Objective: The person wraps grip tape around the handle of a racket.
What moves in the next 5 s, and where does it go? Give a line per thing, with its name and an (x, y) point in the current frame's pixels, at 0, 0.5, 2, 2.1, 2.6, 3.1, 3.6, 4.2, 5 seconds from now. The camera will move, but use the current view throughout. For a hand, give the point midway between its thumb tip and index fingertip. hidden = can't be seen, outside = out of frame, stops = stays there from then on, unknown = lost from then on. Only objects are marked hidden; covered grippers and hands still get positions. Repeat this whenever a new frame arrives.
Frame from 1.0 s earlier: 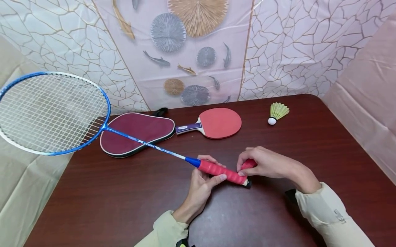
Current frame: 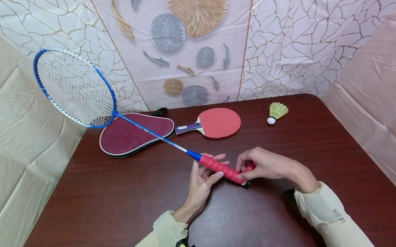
blue and white badminton racket: (152, 133) (149, 138) (146, 140) (147, 140) (147, 140) (143, 144) (145, 141) (151, 129) (146, 134)

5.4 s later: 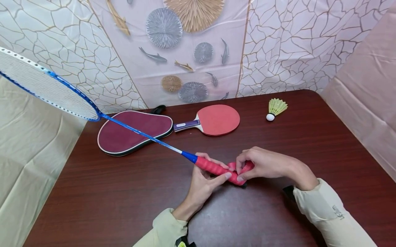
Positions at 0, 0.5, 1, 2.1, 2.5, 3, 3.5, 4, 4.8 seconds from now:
blue and white badminton racket: (142, 134) (145, 133) (144, 133) (140, 136) (156, 117) (146, 124) (138, 129) (137, 131) (131, 144)
red grip tape: (247, 167) (248, 166) (247, 169) (247, 171) (246, 173) (245, 173) (241, 175) (244, 170) (248, 173)

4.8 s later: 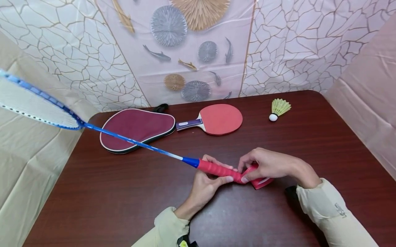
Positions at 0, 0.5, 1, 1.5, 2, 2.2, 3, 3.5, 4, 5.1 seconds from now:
blue and white badminton racket: (134, 142) (142, 128) (138, 131) (135, 134) (137, 131) (136, 133) (126, 157) (121, 162) (126, 150) (138, 124)
red grip tape: (251, 173) (252, 174) (251, 175) (250, 166) (248, 168) (250, 169) (252, 166) (250, 164) stops

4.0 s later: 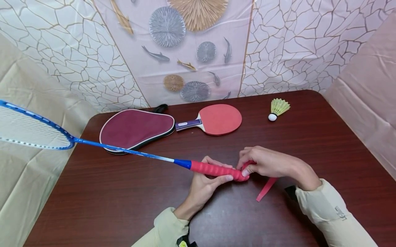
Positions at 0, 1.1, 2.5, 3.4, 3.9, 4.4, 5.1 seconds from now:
blue and white badminton racket: (125, 150) (137, 125) (116, 152) (122, 145) (125, 140) (137, 129) (131, 132)

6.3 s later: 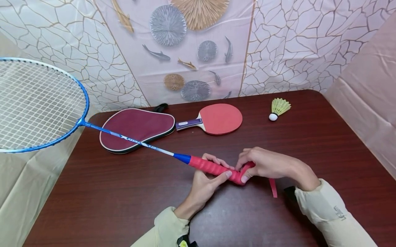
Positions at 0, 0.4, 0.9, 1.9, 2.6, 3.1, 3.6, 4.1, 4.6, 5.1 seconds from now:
blue and white badminton racket: (128, 139) (131, 135) (123, 150) (137, 126) (139, 129) (131, 137) (143, 124) (146, 124) (145, 120) (135, 126)
right hand: (242, 178) (242, 178) (248, 180) (248, 174) (248, 186) (247, 177) (247, 182) (250, 184) (248, 185) (252, 183)

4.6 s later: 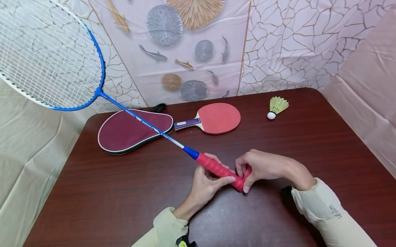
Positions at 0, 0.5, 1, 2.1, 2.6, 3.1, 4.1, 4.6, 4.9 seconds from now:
blue and white badminton racket: (142, 120) (132, 127) (132, 127) (139, 129) (131, 136) (129, 137) (127, 154) (133, 139) (135, 130)
red grip tape: (247, 172) (252, 169) (247, 161) (246, 168) (250, 162) (248, 162) (250, 168) (247, 175) (246, 176)
right hand: (246, 184) (250, 182) (244, 172) (246, 179) (245, 173) (244, 172) (249, 179) stops

